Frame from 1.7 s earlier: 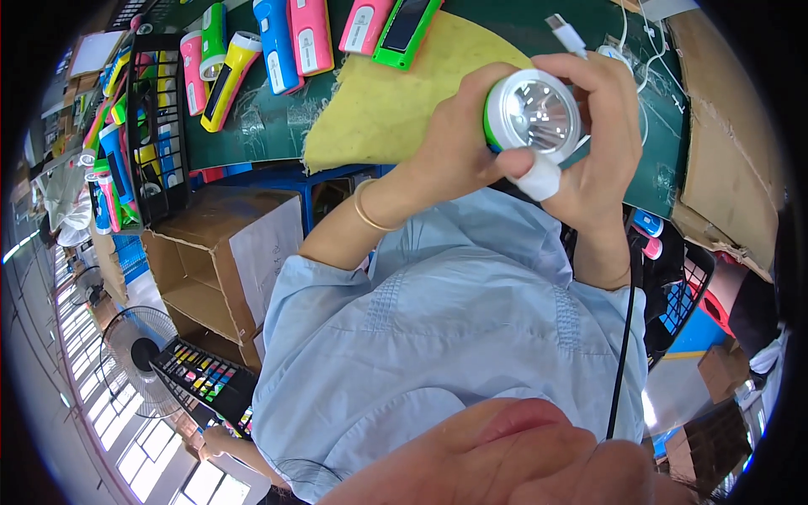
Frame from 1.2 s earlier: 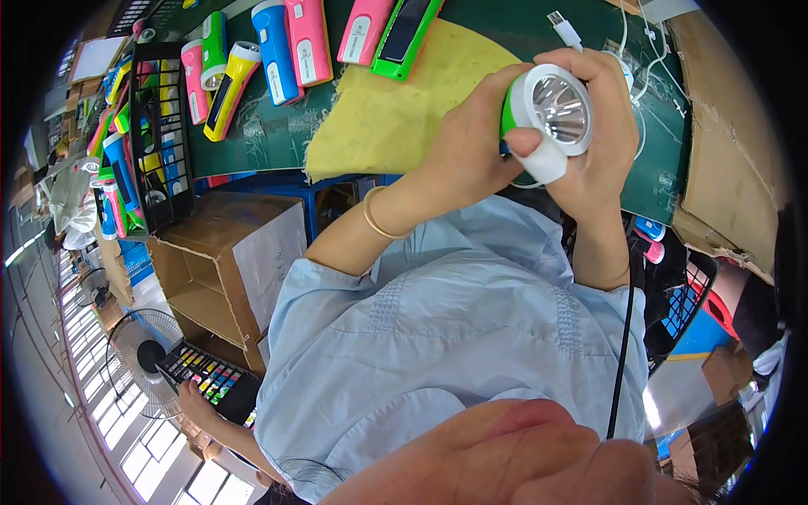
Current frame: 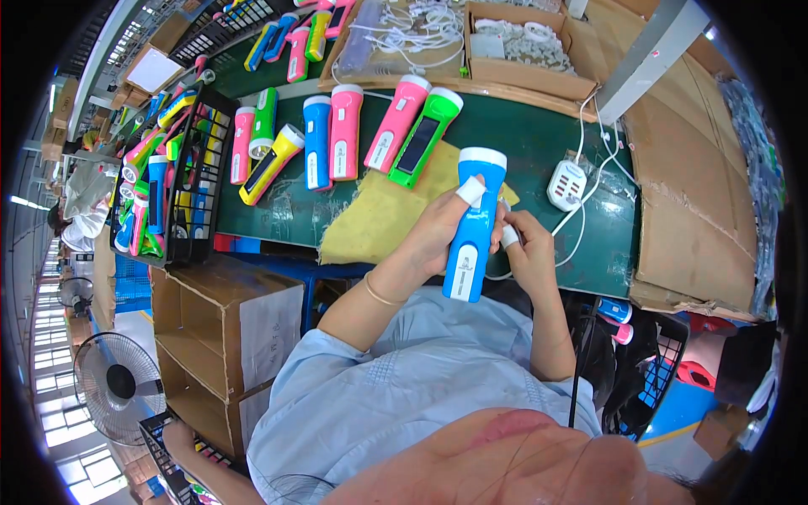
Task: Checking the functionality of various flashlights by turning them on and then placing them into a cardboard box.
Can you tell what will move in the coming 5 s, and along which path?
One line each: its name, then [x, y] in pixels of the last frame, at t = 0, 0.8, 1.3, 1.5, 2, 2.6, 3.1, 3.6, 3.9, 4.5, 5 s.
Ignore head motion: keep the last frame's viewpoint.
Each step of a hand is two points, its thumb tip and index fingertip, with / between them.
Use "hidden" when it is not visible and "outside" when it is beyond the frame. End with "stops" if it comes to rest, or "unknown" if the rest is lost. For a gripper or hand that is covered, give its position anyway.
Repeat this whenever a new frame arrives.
blue and green flashlight: [473, 227] [488, 220] [467, 214] [469, 222] [464, 223] [559, 302] [582, 448] [541, 463] [556, 458] hidden hidden
white USB charging cable: [501, 276] [514, 269] [499, 279] [500, 279] [523, 250] [523, 250] [523, 250] [523, 250] [523, 250] [498, 273] [506, 275]
left hand: [477, 175]/[499, 205] [489, 251]/[465, 212] [484, 182]/[493, 185] [480, 186]/[493, 194] [468, 177]/[490, 202] [586, 268]/[588, 255] [549, 308]/[568, 301] [531, 309]/[550, 302] unknown
right hand: [504, 227]/[501, 218] [483, 182]/[495, 194] [501, 213]/[491, 208] [499, 218]/[492, 207] [510, 229]/[514, 219] [534, 356]/[528, 347] [569, 446]/[564, 438] [520, 456]/[508, 458] [526, 457]/[516, 471] [499, 237]/[497, 227] [488, 200]/[486, 197]

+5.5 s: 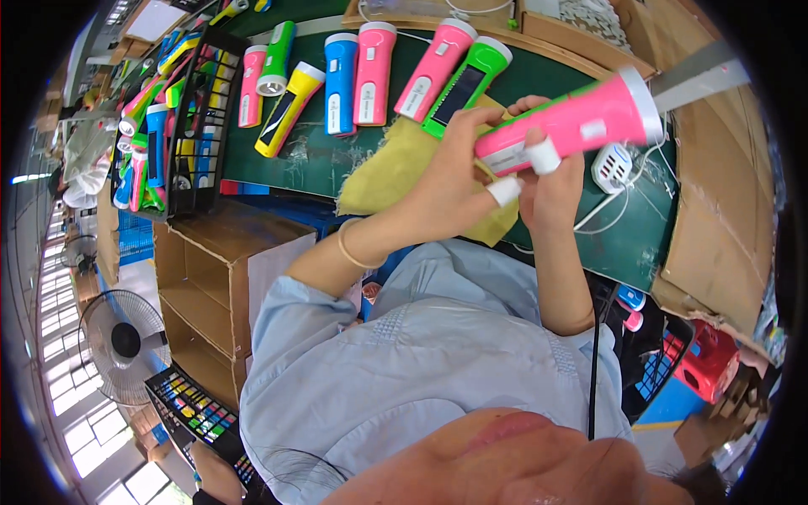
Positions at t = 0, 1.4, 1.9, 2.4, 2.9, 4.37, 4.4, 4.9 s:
white USB charging cable: [523, 250] [537, 249] [539, 248] [546, 247] [530, 247] [532, 247] [532, 247] [527, 251]
pink and green flashlight: [568, 124] [517, 143] [485, 144] [502, 185] [499, 178] [509, 188] [509, 188] [367, 189]
left hand: [509, 176]/[502, 114] [525, 111]/[526, 102] [517, 66]/[516, 66] [483, 87]/[520, 96] [477, 156]/[514, 141] [505, 209]/[512, 139] [504, 210]/[511, 140] [416, 195]/[377, 140]
right hand: [527, 130]/[529, 108] [554, 170]/[553, 163] [560, 165]/[557, 154] [508, 243]/[505, 221] [487, 236]/[510, 201] [550, 222]/[555, 219] [552, 223]/[555, 219] [534, 190]/[530, 189]

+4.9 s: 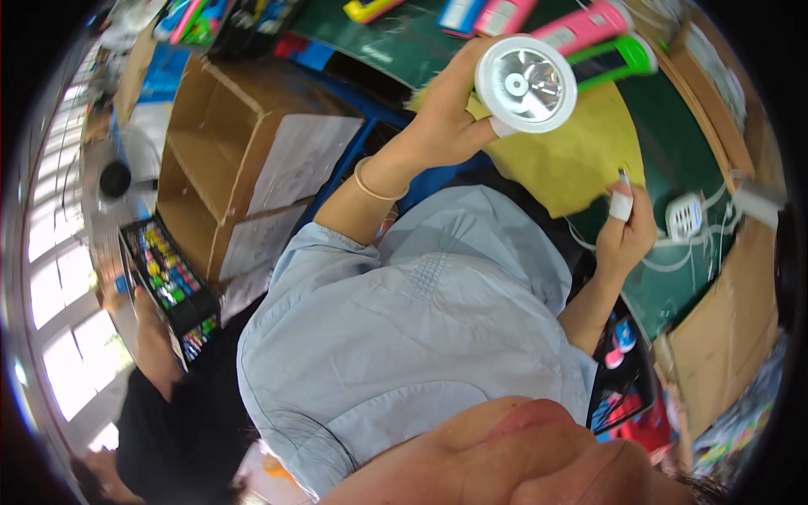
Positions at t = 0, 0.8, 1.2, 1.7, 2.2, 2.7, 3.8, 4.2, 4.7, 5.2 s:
white USB charging cable: [581, 241] [586, 224] [586, 218] [586, 217] [586, 222] [582, 223] [579, 240] [582, 242] [588, 240] [636, 251]
pink and green flashlight: [523, 86] [214, 189] [193, 223] [189, 214] [195, 186] [180, 238] hidden hidden hidden hidden
yellow and green flashlight: hidden hidden hidden hidden hidden hidden hidden outside outside [605, 166]
left hand: [522, 127]/[514, 52] [233, 172]/[211, 165] [198, 214]/[177, 202] [158, 223]/[157, 199] [155, 198]/[160, 178] [157, 254]/[158, 229] [257, 21]/[241, 9] outside outside [603, 203]/[618, 153]
right hand: [620, 192]/[616, 188] [611, 169]/[608, 172] [610, 165]/[610, 169] [610, 166]/[609, 169] [609, 168]/[606, 170] [607, 170]/[603, 171] [610, 186]/[605, 180] [614, 205]/[609, 172] [618, 183]/[615, 157] [583, 187]/[624, 174]

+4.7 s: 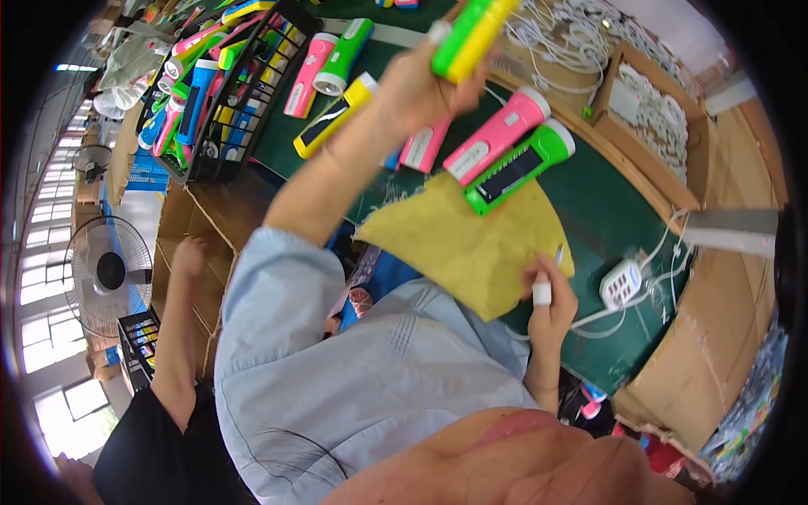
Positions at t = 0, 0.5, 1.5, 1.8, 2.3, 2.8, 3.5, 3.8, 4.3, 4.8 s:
white USB charging cable: [518, 336] [563, 337] [529, 337] [529, 339] [571, 343] [578, 339] [521, 344] [521, 349] [519, 349] [518, 341]
yellow and green flashlight: [472, 35] [521, 240] [544, 180] [549, 187] [525, 221] [516, 308] [514, 243] [517, 245] [527, 239] [527, 232]
left hand: [436, 33]/[483, 49] [521, 309]/[539, 252] [577, 198]/[564, 152] [583, 181]/[577, 170] [545, 204]/[564, 230] [495, 354]/[537, 316] [520, 323]/[529, 253] [527, 317]/[543, 257] [542, 276]/[542, 219] [522, 196]/[559, 216]
right hand: [542, 278]/[540, 253] [505, 294]/[545, 272] [591, 297]/[587, 277] [576, 280]/[576, 269] [499, 341]/[502, 326] [493, 318]/[511, 294] [543, 324]/[538, 328] [540, 313]/[541, 311] [552, 315]/[556, 318] [523, 291]/[524, 262]

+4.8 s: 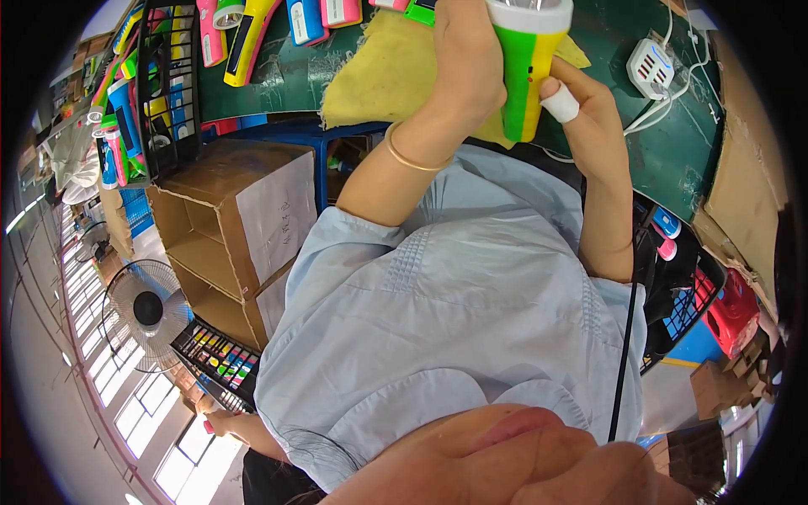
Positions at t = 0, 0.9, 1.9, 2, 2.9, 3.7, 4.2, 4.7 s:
white USB charging cable: [558, 158] [628, 130] [590, 151] [585, 143] [567, 157] [562, 157] [562, 148] [566, 155]
blue and pink flashlight: hidden hidden hidden hidden [540, 27] [531, 35] [205, 303] hidden
right hand: [533, 88]/[519, 62] [555, 102]/[534, 78] [618, 81]/[602, 62] [610, 38]/[590, 2] [587, 111]/[578, 88] [585, 110]/[573, 92] [589, 97]/[573, 84] [581, 100]/[568, 91]

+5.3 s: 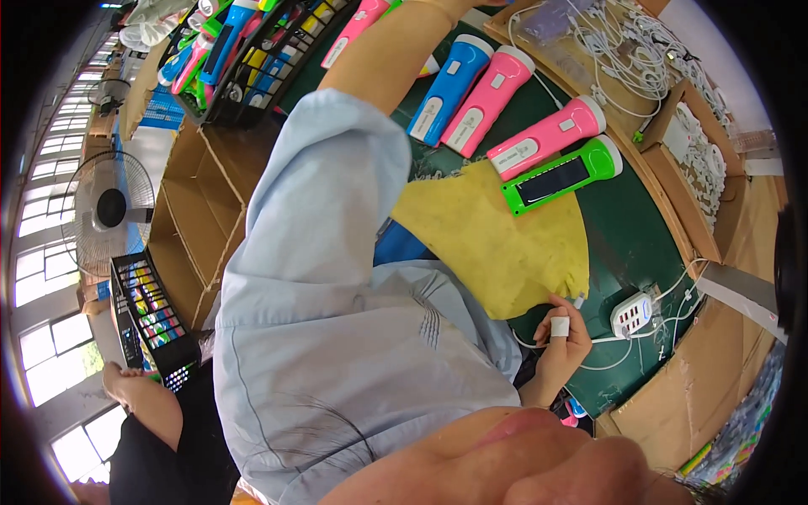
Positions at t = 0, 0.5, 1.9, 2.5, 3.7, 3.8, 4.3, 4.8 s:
white USB charging cable: [524, 343] [527, 350] [533, 350] [586, 364] [529, 354] [530, 356] [581, 384] [524, 347]
blue and yellow flashlight: hidden [615, 301] [571, 252] [554, 300] [550, 298] [545, 303] [568, 273] [549, 283]
left hand: outside [544, 333]/[550, 317] [615, 205]/[621, 224] [582, 250]/[601, 251] [545, 328]/[573, 266] [550, 330]/[573, 251] [558, 306]/[565, 240] [573, 208]/[592, 250]
right hand: [561, 311]/[555, 298] [582, 315]/[597, 308] [585, 303]/[592, 294] [511, 347]/[518, 342] [557, 349]/[555, 348] [555, 340]/[556, 341] [552, 314]/[555, 322] [547, 300]/[549, 271]

